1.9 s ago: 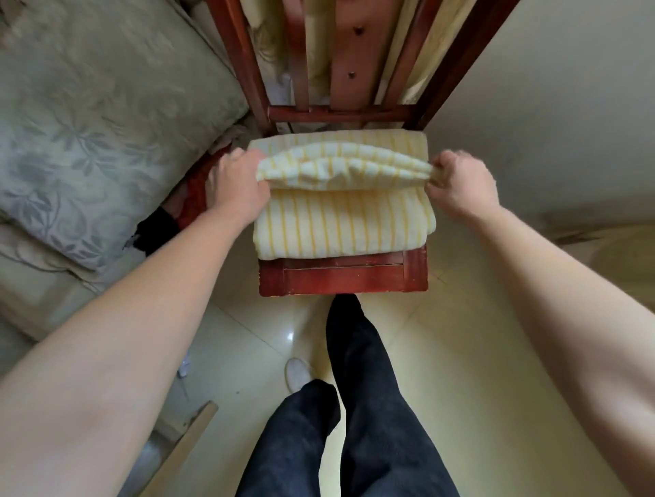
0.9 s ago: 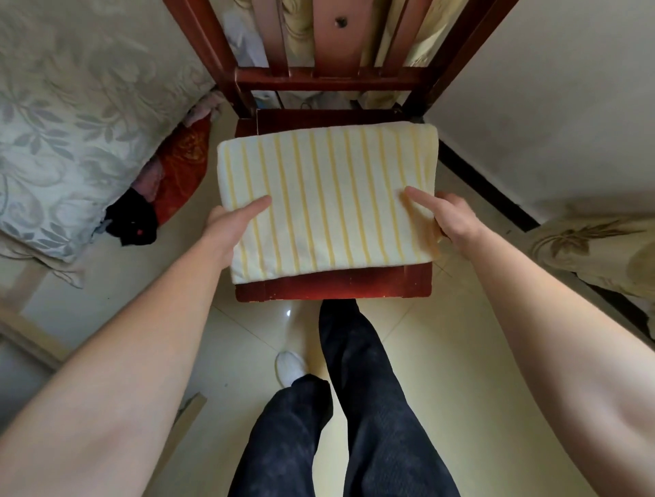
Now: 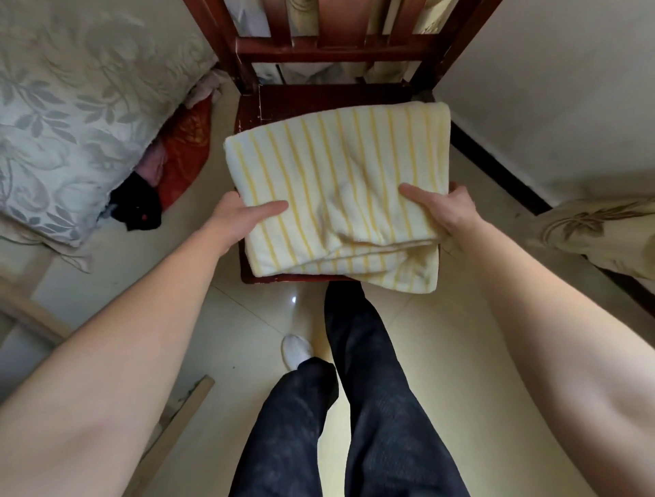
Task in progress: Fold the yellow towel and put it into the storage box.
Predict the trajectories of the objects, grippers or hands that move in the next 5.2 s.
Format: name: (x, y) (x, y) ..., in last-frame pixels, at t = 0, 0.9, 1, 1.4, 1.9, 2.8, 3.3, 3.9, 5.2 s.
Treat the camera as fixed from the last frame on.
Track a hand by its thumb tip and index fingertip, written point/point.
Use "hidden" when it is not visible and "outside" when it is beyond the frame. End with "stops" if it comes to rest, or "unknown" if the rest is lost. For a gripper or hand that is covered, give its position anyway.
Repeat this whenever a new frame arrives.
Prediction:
yellow striped towel: (342, 192) (335, 183) (336, 189) (333, 194) (339, 203) (340, 191) (338, 194) (337, 207) (335, 229)
left hand: (287, 205)/(279, 193) (268, 178)/(281, 179) (246, 173)/(267, 183) (280, 218)/(259, 220) (276, 228)/(272, 246) (228, 227)/(240, 234) (261, 259)/(272, 263) (296, 274)/(286, 265) (252, 282)/(251, 264)
right hand: (402, 182)/(444, 188) (409, 180)/(430, 187) (403, 185)/(430, 196) (391, 203)/(402, 224) (395, 218)/(401, 232) (455, 223)/(430, 224) (391, 229)/(424, 206) (419, 250)/(417, 243) (351, 282)/(357, 290)

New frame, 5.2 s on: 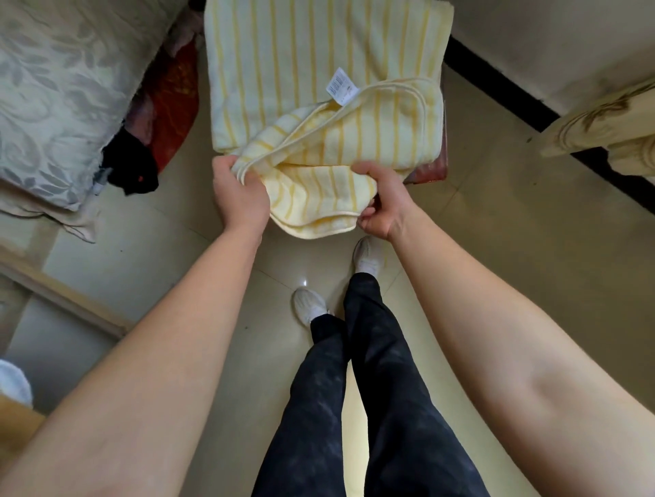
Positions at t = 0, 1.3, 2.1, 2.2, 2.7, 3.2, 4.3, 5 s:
yellow striped towel: (327, 108) (339, 116) (341, 121) (340, 125) (342, 85) (336, 59) (361, 87) (341, 88)
left hand: (245, 179)/(242, 162) (269, 235)/(281, 203) (284, 241)/(285, 232) (284, 242)/(287, 229) (264, 183)/(268, 184) (279, 92)/(253, 75) (365, 102)/(349, 65) (326, 79)/(311, 80)
right hand: (351, 174)/(359, 181) (428, 140)/(476, 153) (433, 182)/(413, 189) (414, 184)/(405, 193) (429, 151)/(427, 149) (414, 61)/(460, 59) (425, 112)/(434, 94) (395, 121)/(382, 90)

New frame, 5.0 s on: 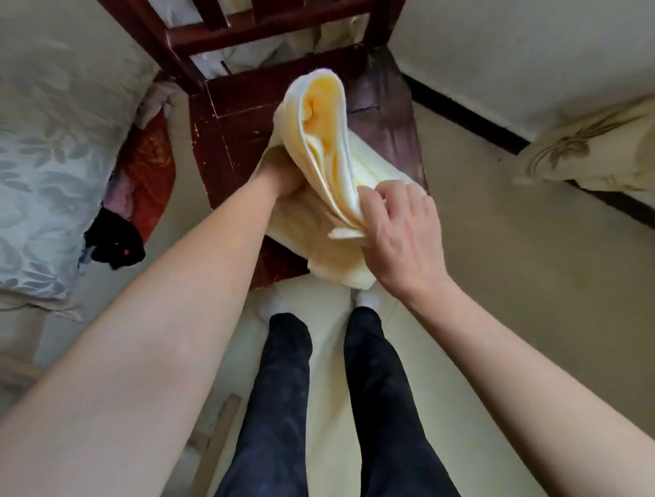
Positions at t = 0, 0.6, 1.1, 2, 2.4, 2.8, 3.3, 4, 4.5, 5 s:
yellow striped towel: (330, 184) (326, 206) (324, 213) (128, 217) hidden hidden hidden hidden hidden outside
left hand: (311, 171)/(295, 167) (323, 173)/(272, 122) (299, 181)/(248, 176) unknown
right hand: (388, 222)/(373, 198) (326, 260)/(331, 237) (341, 234)/(412, 232) unknown

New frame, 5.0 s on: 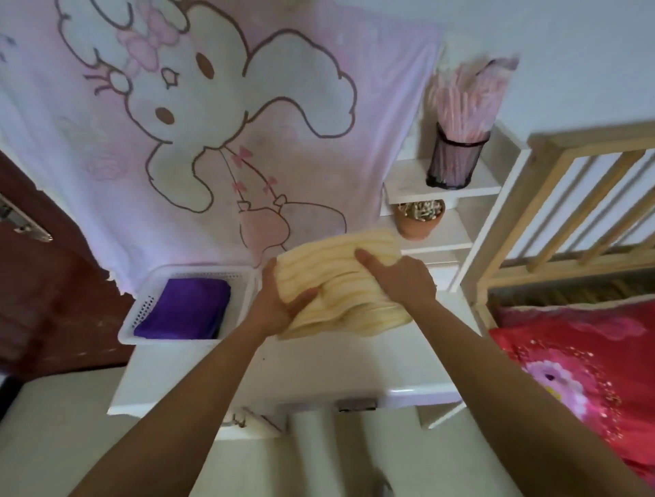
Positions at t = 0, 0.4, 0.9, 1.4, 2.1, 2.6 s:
yellow striped towel: (341, 284) (312, 279) (309, 286) (311, 301) stops
left hand: (316, 289)/(275, 258) (297, 281)/(284, 261) (295, 306)/(291, 281) (295, 317)/(290, 291) (295, 318)/(291, 290) (295, 321)/(287, 297)
right hand: (359, 246)/(389, 270) (329, 251)/(359, 276) (325, 275)/(351, 286) (329, 319)/(338, 278) (338, 329)/(350, 321) (334, 326)/(341, 330)

